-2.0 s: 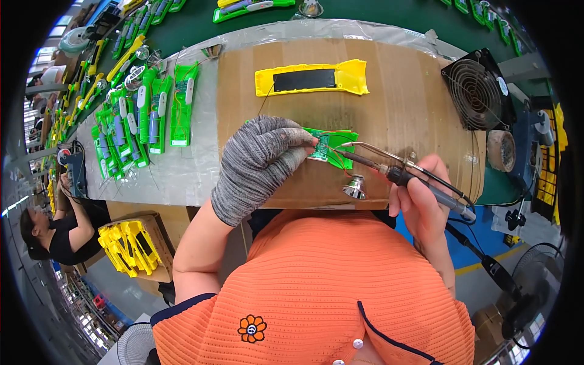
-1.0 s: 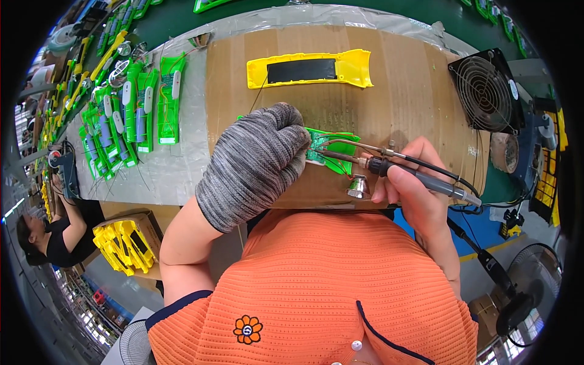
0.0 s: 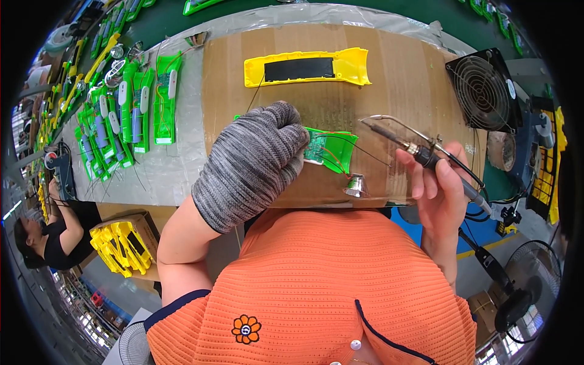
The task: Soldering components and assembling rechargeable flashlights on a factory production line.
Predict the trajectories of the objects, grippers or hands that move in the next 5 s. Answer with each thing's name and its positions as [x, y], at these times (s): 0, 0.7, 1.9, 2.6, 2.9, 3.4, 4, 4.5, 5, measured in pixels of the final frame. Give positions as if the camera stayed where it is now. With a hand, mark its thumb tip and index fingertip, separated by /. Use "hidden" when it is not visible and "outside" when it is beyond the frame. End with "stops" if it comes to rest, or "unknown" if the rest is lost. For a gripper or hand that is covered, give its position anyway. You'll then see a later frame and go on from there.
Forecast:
soldering iron: [426, 157] [438, 156] [415, 147] [402, 145] [404, 145] [420, 147] [435, 156] [420, 153] [434, 165]
yellow flashlight half with black panel: [303, 69] [312, 67] [377, 131] [376, 131] [377, 131] [376, 132] [382, 130] [364, 126] [369, 128]
left hand: [300, 151]/[300, 141] [287, 87]/[302, 75] [329, 118]/[331, 112] [328, 116]/[332, 111] [327, 117]/[331, 110] [328, 116]/[332, 110] [324, 121]/[334, 110] [345, 146]/[350, 137] [357, 135]/[359, 129]
right hand: [439, 159]/[440, 160] [455, 161]/[449, 164] [427, 151]/[433, 146] [414, 148]/[422, 145] [415, 147]/[421, 145] [433, 149]/[436, 147] [447, 161]/[449, 158] [436, 154]/[433, 159] [445, 169]/[450, 164]

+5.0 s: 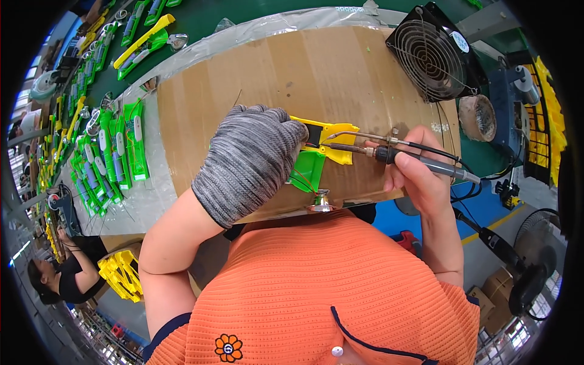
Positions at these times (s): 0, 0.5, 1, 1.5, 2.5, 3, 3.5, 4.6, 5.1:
soldering iron: [387, 154] [375, 151] [372, 146] [371, 149] [376, 119] [385, 129] [353, 191] [351, 181] [345, 180]
green flashlight half with circuit board: [301, 171] [301, 171] [301, 171] [301, 171] [301, 171] [301, 171] [262, 156] [283, 158] [280, 157]
yellow flashlight half with black panel: [306, 133] [309, 136] [312, 135] [314, 136] [293, 120] [272, 121] stops
left hand: [295, 143]/[296, 136] [294, 142]/[289, 138] [296, 141]/[289, 138] [299, 144]/[291, 138] [280, 128]/[274, 123] [208, 127]/[200, 116] [209, 155]/[206, 143] [252, 176]/[261, 165] [256, 176]/[261, 163]
right hand: [400, 156]/[407, 150] [388, 153]/[396, 148] [386, 148]/[395, 143] [383, 152]/[392, 148] [396, 120]/[396, 130] [403, 129]/[404, 137] [373, 191]/[373, 181] [365, 183]/[372, 177] [358, 181]/[366, 177]

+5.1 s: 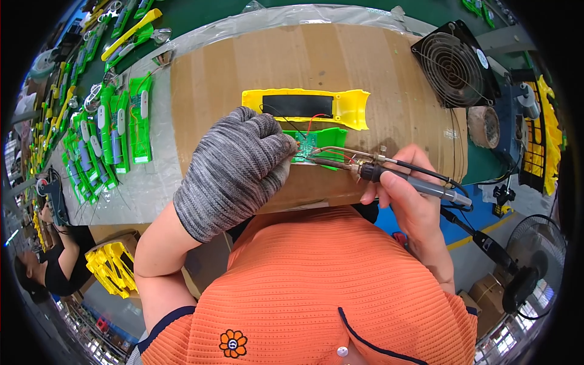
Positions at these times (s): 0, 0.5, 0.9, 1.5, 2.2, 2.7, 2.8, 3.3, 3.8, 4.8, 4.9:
soldering iron: [372, 172] [421, 141] [421, 144] [422, 143] [426, 136] [425, 136] [419, 130] [423, 107] [426, 115] [431, 123] [429, 122]
green flashlight half with circuit board: [301, 147] [298, 147] [315, 150] [315, 150] [266, 122] [172, 14] [153, 23] [141, 25] stops
yellow flashlight half with black panel: [302, 107] [302, 107] [316, 108] [315, 106] [279, 90] [174, 1] [154, 8] [141, 12] stops
yellow flashlight half with black panel: hidden hidden hidden hidden hidden hidden hidden hidden hidden [88, 244] [85, 228]
yellow flashlight half with black panel: hidden hidden hidden hidden hidden hidden hidden hidden hidden [75, 246] [67, 224]
left hand: [282, 163]/[290, 149] [283, 161]/[291, 145] [305, 125]/[305, 116] [285, 98]/[292, 78] [249, 129]/[271, 84] [169, 26]/outside [141, 42]/[140, 10] [135, 276]/[108, 267] [139, 259]/[117, 260] [85, 246]/[65, 235] [83, 227]/[58, 205]
right hand: [386, 174]/[393, 171] [436, 145]/[433, 147] [436, 145]/[432, 147] [437, 149]/[432, 143] [439, 140]/[440, 146] [437, 140]/[437, 147] [433, 133]/[434, 141] [441, 113]/[436, 131] [440, 119]/[435, 127] [441, 128]/[441, 136] [440, 128]/[440, 139]

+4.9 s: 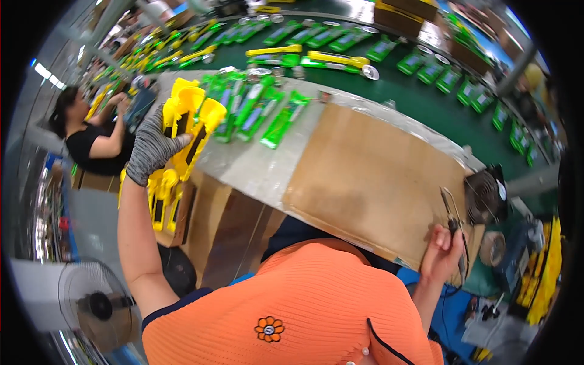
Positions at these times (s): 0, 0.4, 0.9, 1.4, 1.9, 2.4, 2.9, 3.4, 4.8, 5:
soldering iron: [454, 226] [458, 237] [456, 236] [454, 236] [454, 242] [456, 245] [456, 237] [456, 240] [441, 243] [410, 247]
yellow flashlight half with black panel: [198, 140] [361, 179] [383, 190] stops
yellow flashlight half with black panel: [182, 123] [376, 169] [382, 168] stops
yellow flashlight half with black panel: hidden [384, 158] [382, 150] [404, 135] stops
pair of green flashlight halves: [387, 50] [387, 50] [387, 50] [387, 50] [387, 50] [367, 36] [341, 104] [305, 132] stops
green flashlight half with circuit board: [347, 39] [347, 39] [347, 39] [347, 39] [347, 39] [347, 39] [347, 39] [329, 28] [357, 202] [360, 204]
left hand: [191, 138]/[185, 105] [376, 171]/[395, 140] [370, 159]/[384, 139] [377, 185]/[384, 152] [345, 32]/[336, 25] [376, 54]/[362, 39] [331, 133]/[324, 103] [317, 37]/[312, 34] [346, 205]/[357, 192] [351, 208]/[358, 201]
right hand: [458, 233]/[456, 239] [461, 244]/[460, 248] [460, 243]/[459, 246] [458, 244]/[458, 246] [457, 246]/[456, 251] [460, 249]/[457, 254] [461, 242]/[456, 251] [461, 245]/[459, 248] [441, 248]/[445, 247] [417, 251]/[421, 248]

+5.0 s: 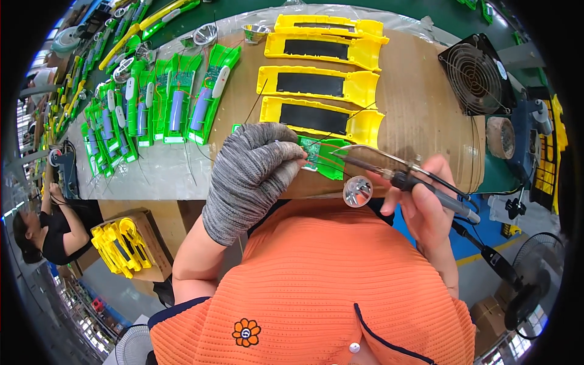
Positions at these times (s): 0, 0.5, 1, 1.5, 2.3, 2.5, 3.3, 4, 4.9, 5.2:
soldering iron: [404, 181] [375, 172] [369, 171] [417, 166] [433, 159] [407, 145] [398, 147] [395, 145] [426, 155] [427, 156]
yellow flashlight half with black panel: [318, 120] [318, 120] [318, 120] [318, 120] [339, 122] [323, 118] [363, 136] [363, 136] [366, 140] [369, 137]
left hand: [297, 161]/[300, 149] [293, 160]/[295, 149] [287, 160]/[293, 151] [288, 161]/[294, 151] [325, 113]/[332, 102] [268, 122]/[271, 113] [315, 125]/[320, 119] [316, 125]/[320, 120] [313, 126]/[316, 119] [312, 139]/[319, 125]
right hand: [417, 185]/[421, 177] [388, 173]/[395, 170] [383, 174]/[390, 170] [431, 168]/[433, 165] [445, 162]/[445, 161] [418, 151]/[423, 145] [411, 146]/[416, 145] [410, 145]/[414, 143] [440, 157]/[441, 155] [440, 160]/[442, 159]

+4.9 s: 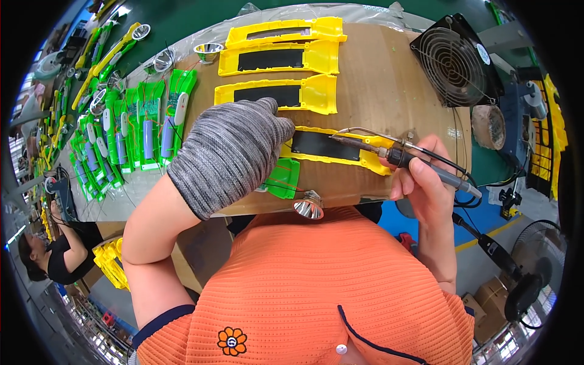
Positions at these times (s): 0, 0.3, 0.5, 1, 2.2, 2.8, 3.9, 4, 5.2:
soldering iron: [399, 158] [400, 159] [398, 158] [406, 160] [386, 159] [393, 161] [407, 151] [406, 151] [414, 131]
yellow flashlight half with black panel: [332, 147] [331, 147] [331, 147] [312, 137] [326, 140] [326, 139] [325, 140] [326, 140] [318, 123]
left hand: [274, 141]/[277, 133] [269, 157]/[275, 142] [269, 174]/[274, 163] [310, 153]/[313, 145] [309, 148]/[308, 141] [308, 149]/[305, 144] [312, 147]/[307, 142] [313, 147]/[307, 142] [302, 143]/[304, 131]
right hand: [414, 160]/[417, 156] [414, 163]/[417, 160] [413, 162]/[414, 160] [421, 160]/[422, 155] [396, 163]/[405, 158] [405, 164]/[412, 160] [422, 155]/[422, 157] [424, 154]/[421, 157] [433, 139]/[430, 142]

